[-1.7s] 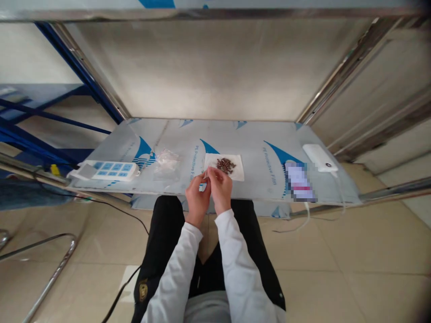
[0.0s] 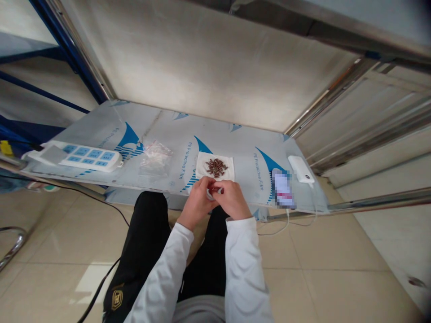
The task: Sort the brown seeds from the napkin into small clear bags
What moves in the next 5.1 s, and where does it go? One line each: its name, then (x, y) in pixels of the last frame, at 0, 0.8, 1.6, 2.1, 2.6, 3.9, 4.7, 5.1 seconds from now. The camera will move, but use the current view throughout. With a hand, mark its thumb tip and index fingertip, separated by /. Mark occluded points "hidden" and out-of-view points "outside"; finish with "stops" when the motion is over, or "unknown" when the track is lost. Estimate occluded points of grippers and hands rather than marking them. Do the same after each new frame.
small clear zip bag: (211, 192) (209, 192) (206, 190) (207, 191) (210, 190) (200, 186) (203, 187) (208, 186)
left hand: (216, 197)/(216, 184) (210, 195)/(215, 187) (214, 188)/(210, 185) (215, 190)/(211, 187) (216, 191)/(215, 187) (208, 185)/(204, 182) (213, 189)/(205, 180) (207, 177)/(208, 179)
right hand: (214, 192)/(206, 191) (212, 191)/(206, 191) (222, 173)/(220, 169) (225, 170)/(223, 168) (208, 187)/(210, 183) (220, 173)/(218, 172) (204, 187)/(204, 189) (213, 180)/(216, 169)

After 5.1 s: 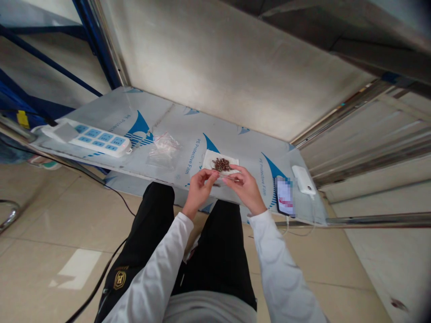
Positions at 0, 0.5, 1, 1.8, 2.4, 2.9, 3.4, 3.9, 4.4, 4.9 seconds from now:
small clear zip bag: (218, 183) (217, 185) (218, 188) (218, 188) (220, 188) (223, 198) (236, 213) (253, 223) (234, 232) (231, 210)
left hand: (218, 174)/(217, 176) (219, 177)/(218, 181) (220, 179)/(218, 181) (221, 182)/(220, 184) (220, 180)/(221, 184) (224, 187)/(220, 185) (239, 197)/(234, 195) (253, 207)/(246, 207) (237, 221)/(231, 220) (223, 199)/(223, 204)
right hand: (224, 178)/(227, 168) (223, 178)/(221, 178) (225, 182)/(225, 182) (224, 183)/(223, 181) (228, 178)/(224, 180) (225, 182)/(220, 184) (242, 195)/(234, 201) (251, 208)/(246, 212) (240, 221)/(230, 224) (233, 206)/(229, 204)

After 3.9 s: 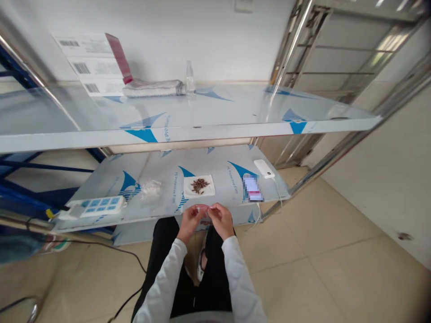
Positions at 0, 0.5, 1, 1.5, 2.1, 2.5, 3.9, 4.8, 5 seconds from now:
small clear zip bag: (207, 216) (201, 226) (199, 218) (212, 198) (222, 182) stops
small clear zip bag: hidden hidden hidden hidden (165, 188) (193, 202) (192, 211) (194, 207) (195, 207)
left hand: (208, 206)/(209, 208) (201, 219)/(202, 221) (193, 209)/(196, 213) (156, 191)/(153, 189) (169, 184)/(168, 185) (196, 202)/(196, 204) (196, 214)/(195, 203) (186, 203)/(189, 211) (189, 204)/(187, 210)
right hand: (208, 207)/(209, 212) (204, 219)/(203, 224) (200, 211)/(201, 211) unknown

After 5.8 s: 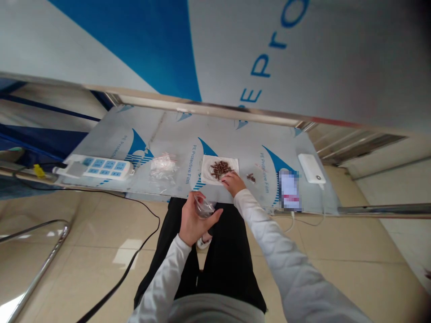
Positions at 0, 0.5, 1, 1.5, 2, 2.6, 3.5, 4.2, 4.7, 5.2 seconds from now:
small clear zip bag: (205, 208) (206, 206) (207, 198) (215, 193) (220, 196) (217, 199) (210, 200) (211, 197) (213, 211) (218, 218)
left hand: (219, 208)/(204, 200) (217, 204)/(209, 201) (216, 197)/(210, 193) (224, 195)/(221, 188) (229, 197)/(225, 191) (227, 199)/(223, 193) (220, 198)/(214, 195) (218, 196)/(213, 192) (218, 211)/(214, 202) (212, 208)/(211, 206)
right hand: (223, 182)/(221, 183) (224, 171)/(222, 169) (227, 169)/(223, 167) (219, 194)/(214, 190) (222, 193)/(217, 196) (219, 198)/(210, 195) (227, 185)/(223, 181) (216, 192)/(217, 192) (221, 211)/(221, 212) (227, 212)/(228, 199)

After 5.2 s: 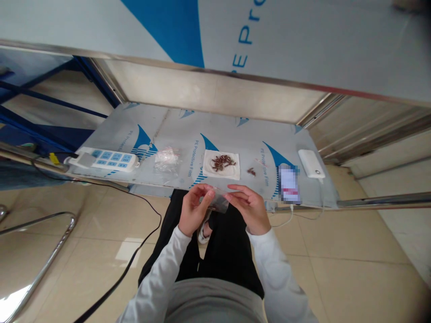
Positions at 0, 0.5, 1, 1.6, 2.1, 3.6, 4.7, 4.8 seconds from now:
small clear zip bag: (218, 202) (219, 200) (217, 201) (218, 204) (219, 203) (253, 170) (251, 166) (251, 166)
small clear zip bag: hidden hidden hidden hidden hidden (162, 164) (201, 186) (202, 187)
left hand: (212, 192)/(211, 192) (213, 193)/(213, 194) (216, 198)/(216, 198) (218, 198)/(217, 198) (218, 198)/(217, 199) (168, 166)/(165, 164) (201, 190)/(201, 190) (201, 191)/(202, 192)
right hand: (226, 196)/(227, 186) (225, 197)/(223, 195) (224, 199)/(224, 196) (226, 199)/(225, 200) (224, 196)/(225, 199) (258, 160)/(264, 159) (204, 193)/(200, 186) (204, 194)/(203, 189)

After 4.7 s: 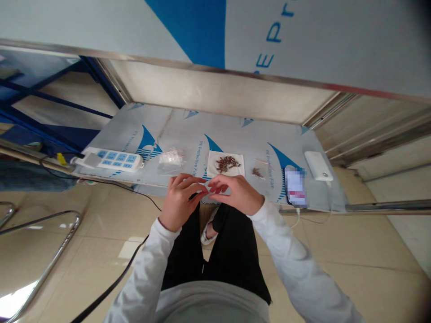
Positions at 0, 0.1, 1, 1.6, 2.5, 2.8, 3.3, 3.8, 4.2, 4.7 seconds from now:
small clear zip bag: (207, 188) (209, 189) (213, 208) (206, 199) (205, 197) (206, 197) (204, 196) (210, 192) (221, 194) (216, 194)
left hand: (207, 192)/(207, 192) (208, 194)/(208, 194) (217, 214)/(218, 195) (215, 199)/(209, 192) (211, 199)/(210, 189) (212, 198)/(211, 189) (211, 195)/(210, 187) (215, 193)/(213, 184) (229, 196)/(227, 189) (226, 196)/(223, 185)
right hand: (210, 195)/(207, 188) (211, 197)/(209, 191) (218, 210)/(217, 214) (227, 175)/(227, 174) (228, 169)/(226, 166) (228, 168)/(227, 168) (227, 169)/(227, 168) (226, 172)/(225, 170) (223, 193)/(220, 193) (220, 192)/(212, 190)

